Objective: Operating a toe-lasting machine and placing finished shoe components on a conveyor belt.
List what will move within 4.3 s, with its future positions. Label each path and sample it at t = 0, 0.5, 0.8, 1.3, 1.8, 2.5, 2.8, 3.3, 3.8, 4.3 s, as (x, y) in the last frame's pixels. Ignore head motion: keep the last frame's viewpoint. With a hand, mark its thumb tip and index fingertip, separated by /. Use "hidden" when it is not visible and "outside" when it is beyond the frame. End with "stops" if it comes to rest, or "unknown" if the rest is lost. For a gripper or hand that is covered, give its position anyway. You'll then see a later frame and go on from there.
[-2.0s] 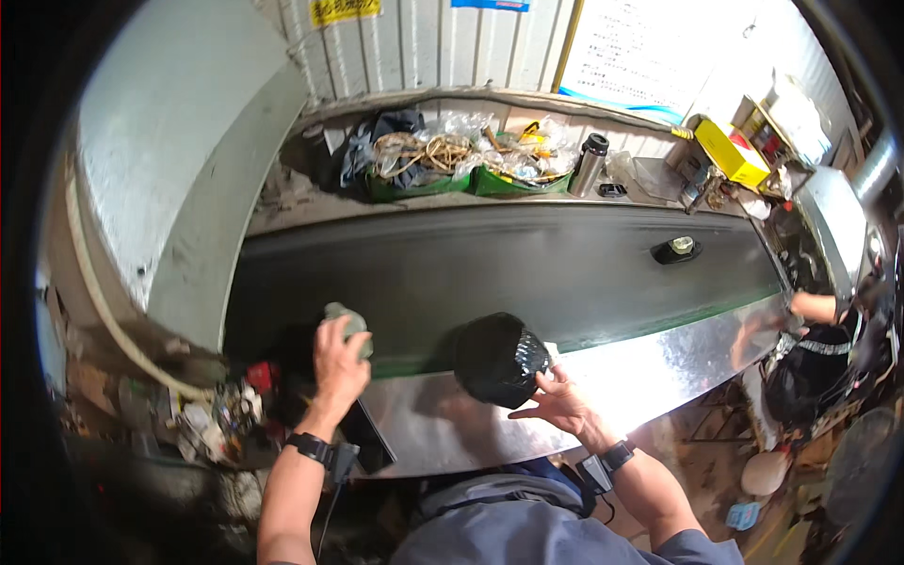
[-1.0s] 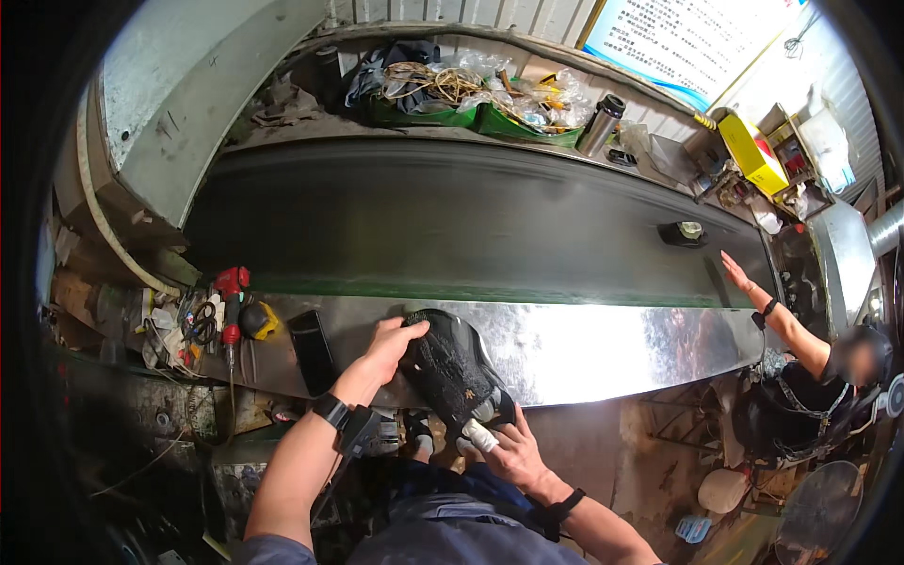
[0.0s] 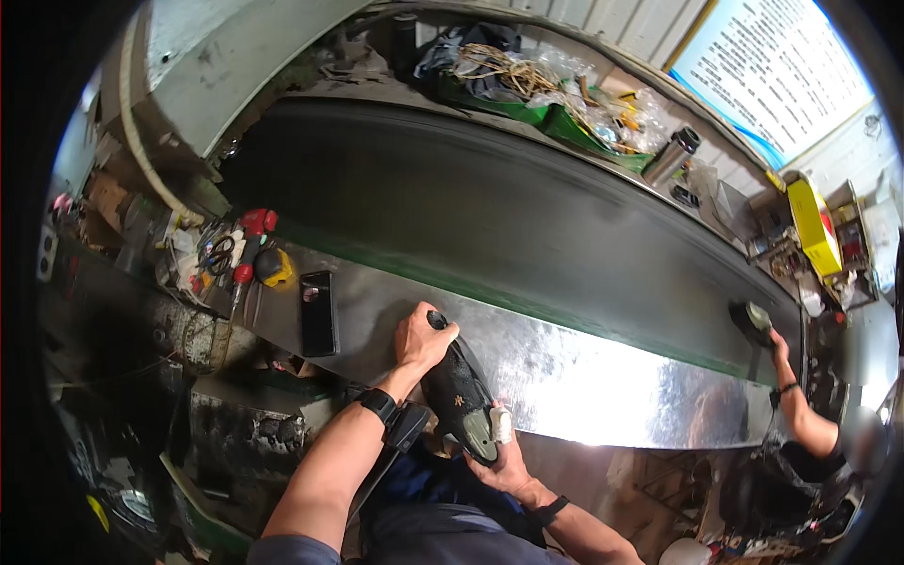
green plastic shoe last: (479, 429) (403, 490) outside outside (183, 543) (197, 535) (195, 537) (193, 540) (222, 512) (222, 512)
glossy black shoe upper: (458, 386) (365, 420) (253, 494) (167, 515) (159, 494) (173, 486) stops
left hand: (454, 326)/(435, 317) (298, 370)/(283, 361) (163, 479)/(159, 472) (148, 550)/(148, 536) (159, 534)/(160, 522) (173, 526)/(176, 520) (173, 525)/(175, 519) (166, 529)/(168, 518) outside outside/(310, 558)
right hand: (469, 458)/(491, 410) (382, 415)/(386, 402) (233, 498)/(233, 487) (166, 532)/(164, 530) (154, 503)/(153, 505) (162, 491)/(162, 489) (156, 492)/(157, 490) (155, 494)/(159, 494) (223, 417)/(233, 412) (324, 422)/(331, 416)

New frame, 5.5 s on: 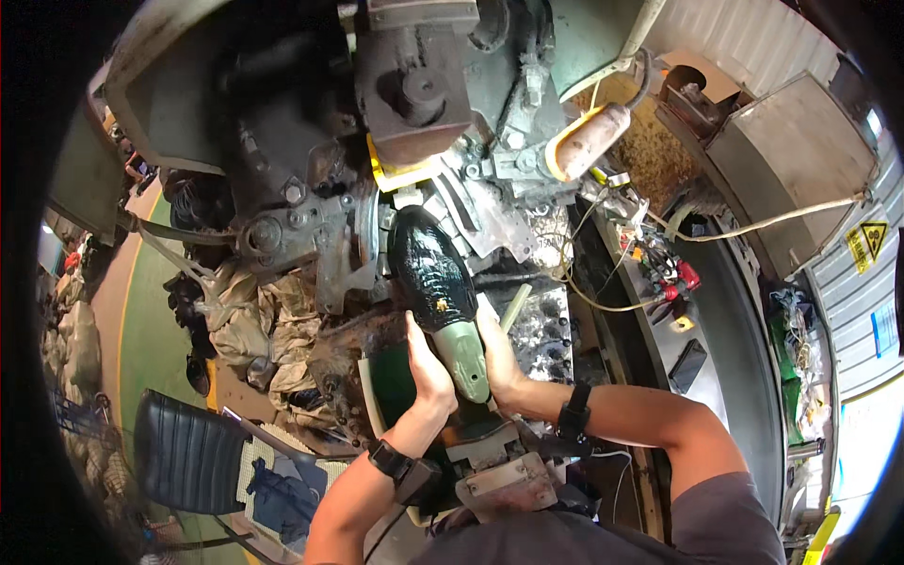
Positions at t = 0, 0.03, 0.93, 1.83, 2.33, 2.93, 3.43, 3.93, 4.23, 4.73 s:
green plastic shoe last: (462, 356) (461, 357) (460, 343) (437, 343) (438, 344) (434, 345) (436, 345) (448, 346) stops
glossy black shoe upper: (431, 275) (432, 275) (437, 274) (400, 289) (401, 295) (395, 293) (401, 293) (414, 290) (421, 283) (446, 291)
left hand: (405, 318)/(438, 299) (404, 319)/(438, 300) (480, 348)/(412, 306) (475, 355)/(400, 306) (469, 354)/(398, 306) (469, 354)/(394, 308) (471, 354)/(396, 306) (487, 362)/(402, 306) (485, 381)/(411, 326) (392, 349)/(405, 342)
right hand: (481, 310)/(463, 299) (481, 312)/(463, 300) (489, 315)/(475, 308) (520, 370)/(526, 373) (511, 374)/(519, 377) (514, 373)/(516, 374) (515, 367)/(520, 370) (524, 362)/(525, 360) (528, 355)/(538, 358) (443, 398)/(484, 322)

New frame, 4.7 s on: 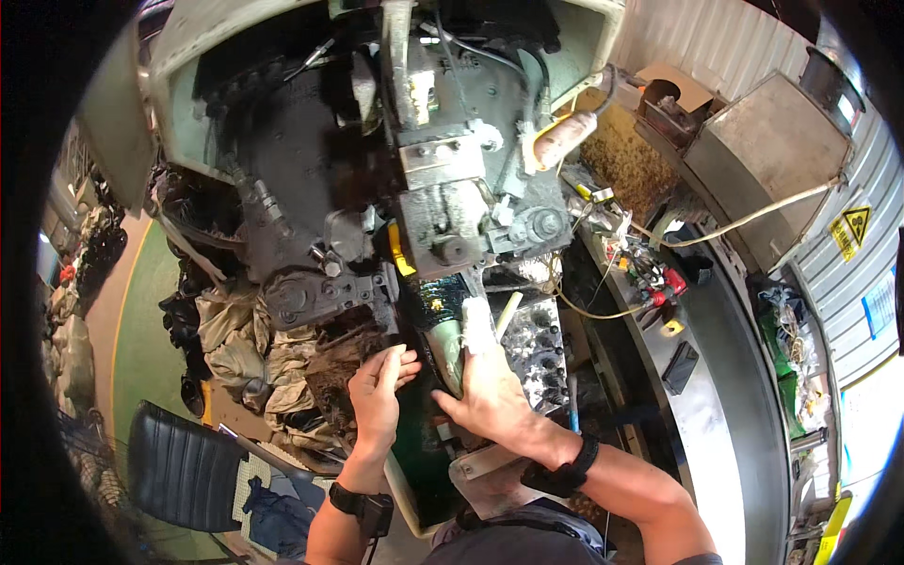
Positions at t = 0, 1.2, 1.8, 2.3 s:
green plastic shoe last: (446, 349) hidden (722, 499) hidden
glossy black shoe upper: (439, 301) (676, 484) (723, 483) outside
left hand: (390, 353)/(401, 347) (704, 443)/(715, 426) (747, 426)/(735, 435) (703, 442)/(694, 441)
right hand: (440, 399)/(476, 324) (684, 503)/(660, 492) (722, 516)/(717, 504) outside

